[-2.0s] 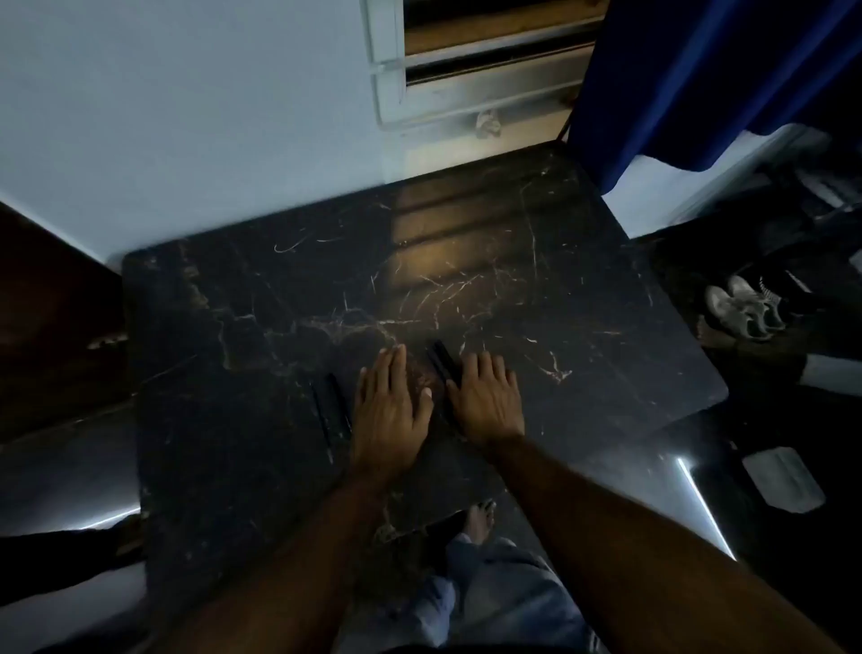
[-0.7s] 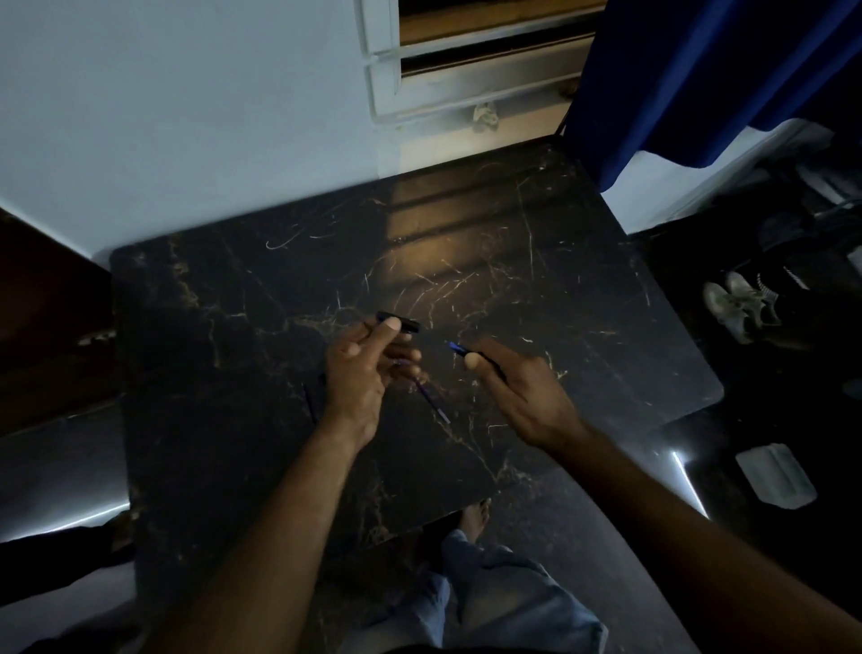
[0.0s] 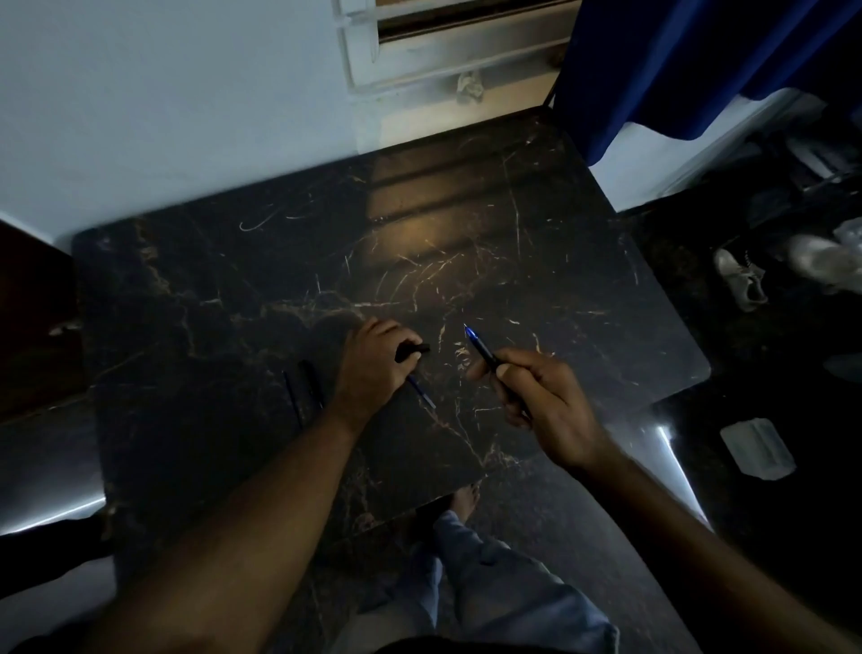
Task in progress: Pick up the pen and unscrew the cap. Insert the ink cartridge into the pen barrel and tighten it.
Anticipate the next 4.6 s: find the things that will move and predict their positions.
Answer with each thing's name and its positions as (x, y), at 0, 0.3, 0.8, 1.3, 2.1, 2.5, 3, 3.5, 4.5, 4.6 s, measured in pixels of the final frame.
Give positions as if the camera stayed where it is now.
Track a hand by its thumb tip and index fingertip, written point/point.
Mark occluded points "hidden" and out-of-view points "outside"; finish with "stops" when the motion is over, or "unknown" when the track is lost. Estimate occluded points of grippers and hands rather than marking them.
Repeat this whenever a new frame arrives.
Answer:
black pen barrel: (502, 373) (498, 350) (498, 305) (497, 325) (484, 320) (490, 314) (479, 325) (486, 320) (492, 327) (494, 325)
black pen grip section with blue tip: (477, 342) (463, 308) (466, 271) (463, 297) (448, 291) (459, 286) (436, 293) (448, 289) (453, 298) (456, 295)
left hand: (418, 356)/(417, 337) (443, 313)/(476, 306) (471, 283)/(485, 283) (478, 299)/(489, 312) (470, 281)/(471, 306) (468, 289)/(481, 291) (452, 289)/(461, 305) (457, 293)/(467, 298) (473, 303)/(439, 330) (477, 299)/(440, 323)
right hand: (503, 361)/(470, 374) (490, 330)/(476, 356) (499, 306)/(476, 321) (492, 322)/(478, 339) (474, 318)/(461, 334) (485, 317)/(472, 331) (466, 317)/(457, 342) (477, 314)/(459, 318) (487, 319)/(480, 346) (488, 318)/(479, 341)

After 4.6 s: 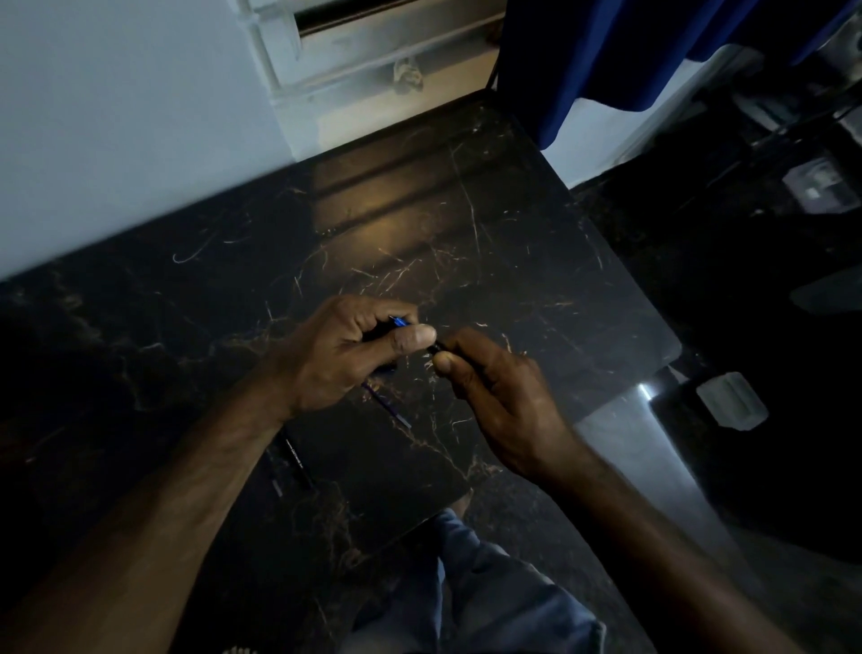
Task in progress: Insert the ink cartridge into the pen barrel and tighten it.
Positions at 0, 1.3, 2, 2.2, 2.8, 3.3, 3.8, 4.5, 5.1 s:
black pen barrel: (451, 356) (462, 331) (458, 330) (460, 327) (451, 319) (447, 321) (449, 331) (457, 349) (477, 357)
black pen grip section with blue tip: (407, 328) hidden (409, 297) (411, 295) (407, 285) (404, 286) (404, 294) (379, 279) (362, 297)
left hand: (430, 330)/(392, 364) (448, 277)/(415, 325) (429, 302)/(422, 301) (424, 303)/(430, 303) (420, 289)/(427, 296) (418, 287)/(417, 301) (418, 291)/(411, 309) (386, 265)/(388, 290) (348, 275)/(368, 271)
right hand: (444, 348)/(439, 369) (458, 328)/(452, 344) (443, 324)/(437, 337) (444, 324)/(435, 333) (438, 315)/(429, 324) (437, 318)/(427, 331) (441, 327)/(435, 342) (441, 340)/(438, 357) (459, 344)/(449, 363)

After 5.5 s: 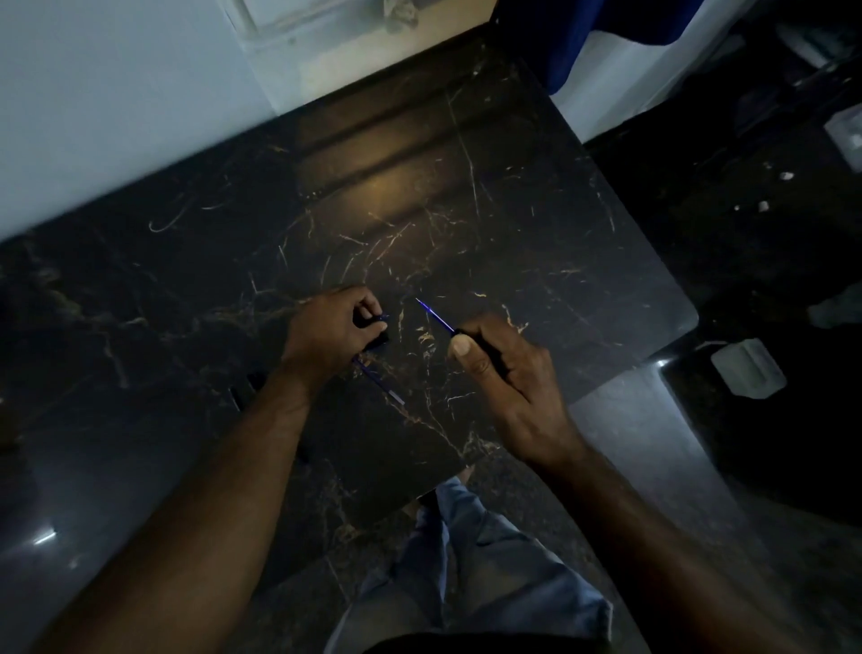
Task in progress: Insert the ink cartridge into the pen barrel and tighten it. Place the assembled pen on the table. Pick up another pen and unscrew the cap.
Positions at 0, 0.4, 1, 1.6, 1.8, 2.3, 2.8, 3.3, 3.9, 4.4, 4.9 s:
black pen barrel: (482, 347) (492, 347) (493, 330) (486, 336) (488, 335) (486, 327) (487, 319) (442, 313) (446, 327) (450, 341) (436, 337)
blue ink cartridge: (438, 318) (450, 318) (427, 265) (392, 313) stops
blue ink cartridge: (377, 379) (377, 379) (377, 379) (377, 379) (377, 379) (376, 376) (325, 320) (330, 259) (304, 238) (343, 259) (380, 301)
left hand: (384, 327)/(378, 317) (390, 295)/(401, 284) (371, 224)/(380, 216) (364, 278)/(355, 277) (352, 266)/(335, 272) (380, 353)/(360, 382) (342, 330)/(341, 342) (332, 255)/(339, 269) (319, 236)/(317, 244) (365, 270)/(357, 273) (368, 273)/(370, 282)
right hand: (459, 334)/(453, 356) (469, 335)/(458, 355) (475, 313)/(464, 334) (467, 321)/(459, 341) (470, 320)/(460, 339) (467, 312)/(457, 334) (466, 307)/(458, 328) (418, 305)/(397, 307) (424, 319)/(399, 325) (428, 329)/(402, 327) (412, 320)/(409, 326)

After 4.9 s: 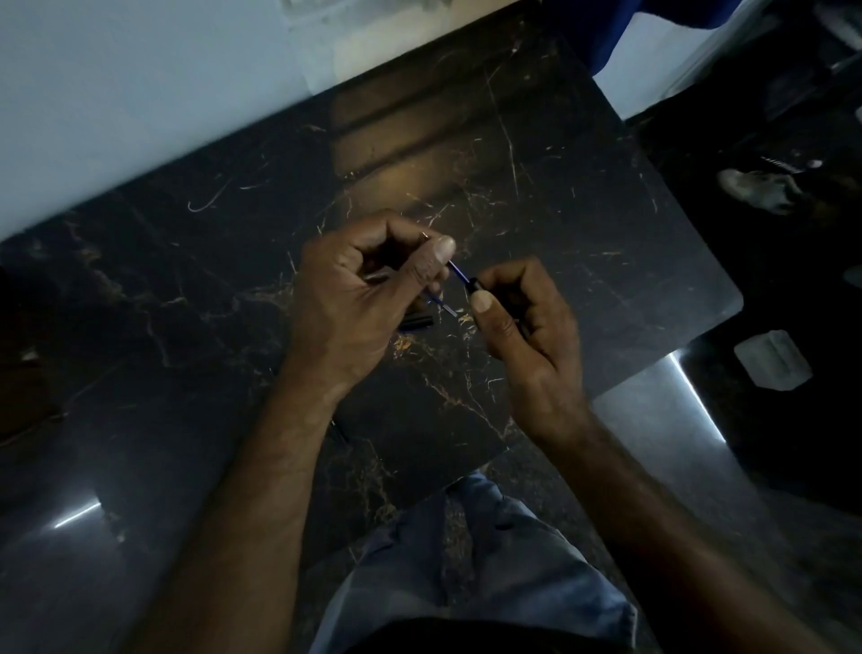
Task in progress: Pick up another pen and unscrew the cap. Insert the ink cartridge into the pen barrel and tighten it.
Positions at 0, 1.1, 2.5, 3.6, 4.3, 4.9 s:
black pen barrel: (505, 309) (523, 317) (522, 318) (541, 281) (526, 294) (521, 284)
black pen grip section with blue tip: hidden (411, 235) (452, 261) (473, 235) (462, 239) (436, 231)
blue ink cartridge: (455, 270) (484, 270) (490, 288) hidden hidden hidden
left hand: (440, 242)/(440, 252) (391, 227)/(398, 232) (446, 260)/(435, 253) (472, 253)/(476, 227) (467, 255)/(470, 232) (448, 245)/(445, 225)
right hand: (481, 291)/(475, 298) (506, 305)/(498, 310) (500, 300)/(492, 306) (520, 270)/(499, 280) (510, 297)/(514, 287) (510, 288)/(510, 295)

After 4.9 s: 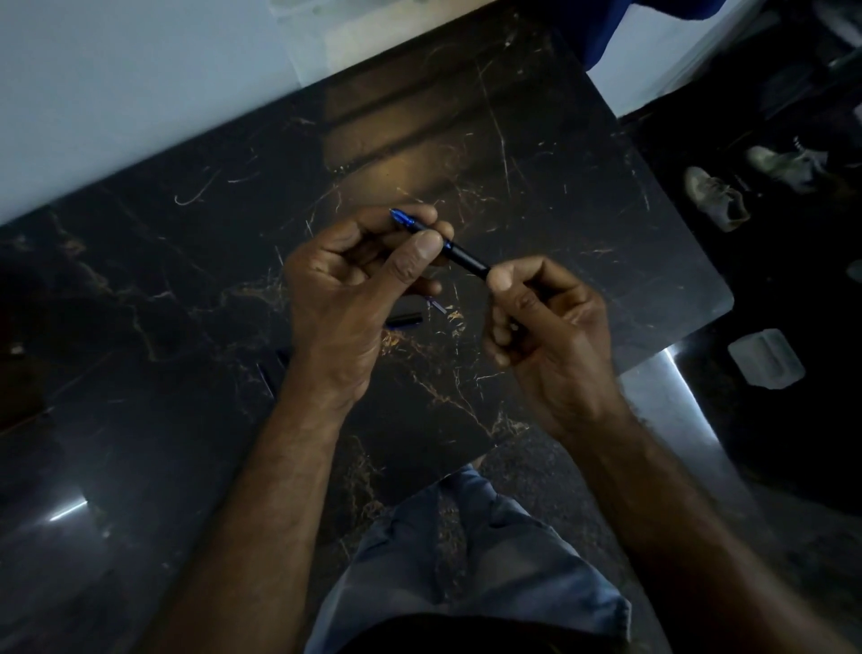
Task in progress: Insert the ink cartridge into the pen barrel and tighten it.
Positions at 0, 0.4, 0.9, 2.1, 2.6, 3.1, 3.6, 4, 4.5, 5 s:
black pen barrel: (501, 281) (484, 282) (482, 290) (476, 284) (495, 285) (549, 223) (547, 231) (533, 237) (476, 241) (407, 302)
black pen cap with blue clip: (405, 320) (405, 320) (405, 320) (405, 320) (401, 322) (399, 199) (398, 198) (416, 212) (390, 222) (386, 279)
black pen grip section with blue tip: (415, 227) (406, 226) (406, 243) (436, 213) (443, 263) (488, 207) (480, 218) hidden hidden hidden
left hand: (427, 240)/(424, 220) (419, 242)/(417, 222) (415, 253)/(414, 234) (433, 231)/(444, 210) (409, 327)/(406, 317) (405, 212)/(412, 197) (406, 210)/(419, 197) (432, 223)/(439, 209) (400, 231)/(408, 220) (304, 275)/(317, 276)
right hand: (491, 284)/(491, 292) (481, 291)/(478, 277) (474, 301)/(478, 286) (475, 268)/(476, 319) (504, 292)/(491, 279) (563, 225)/(556, 227) (567, 236)/(554, 234) (545, 242)/(541, 233) (472, 251)/(461, 242) (417, 312)/(423, 308)

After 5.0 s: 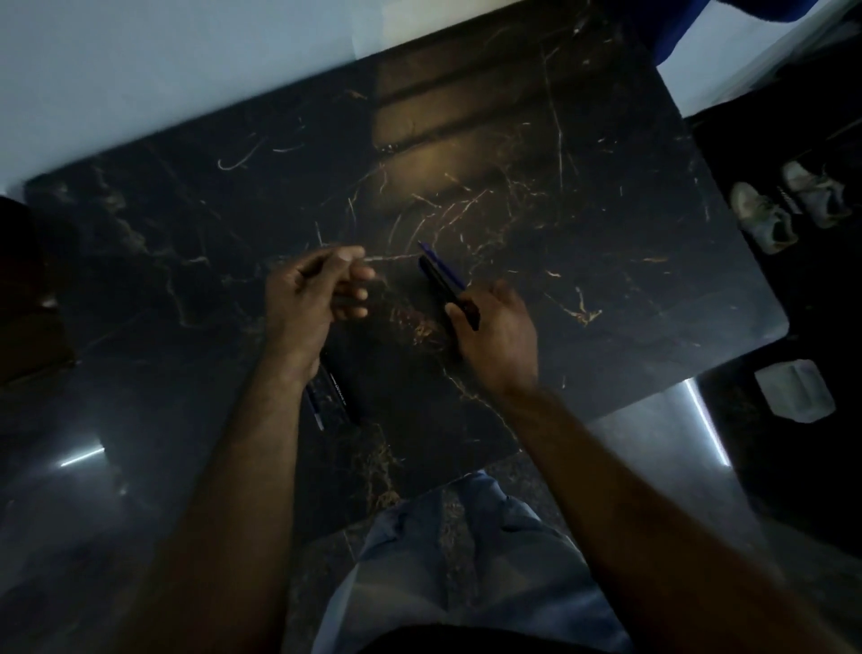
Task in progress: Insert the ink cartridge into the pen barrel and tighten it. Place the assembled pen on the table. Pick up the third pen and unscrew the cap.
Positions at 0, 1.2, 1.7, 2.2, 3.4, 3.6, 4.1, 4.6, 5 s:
black pen barrel: (451, 293) (397, 298) (397, 298) (397, 298) hidden hidden hidden hidden hidden
black pen cap with blue clip: (430, 267) (395, 272) (395, 272) (395, 272) hidden hidden hidden hidden hidden
black pen with blue tip: (337, 391) (202, 375) hidden outside outside outside outside outside hidden
black pen cap with blue clip: hidden (312, 343) (294, 298) (250, 264) hidden hidden hidden hidden hidden
left hand: (348, 253)/(360, 256) (256, 314)/(264, 317) (300, 312)/(314, 309) (273, 282)/(275, 268) (305, 335)/(311, 340) (312, 307)/(296, 339) (295, 291)/(289, 308) (279, 290)/(288, 290) (290, 278)/(310, 286)
right hand: (456, 304)/(461, 300) (322, 368)/(337, 362) (313, 333)/(311, 326) (391, 358)/(344, 381) (326, 387)/(330, 427) (326, 366)/(329, 381) (340, 343)/(346, 341) (334, 342)/(334, 331) (347, 345)/(349, 336)

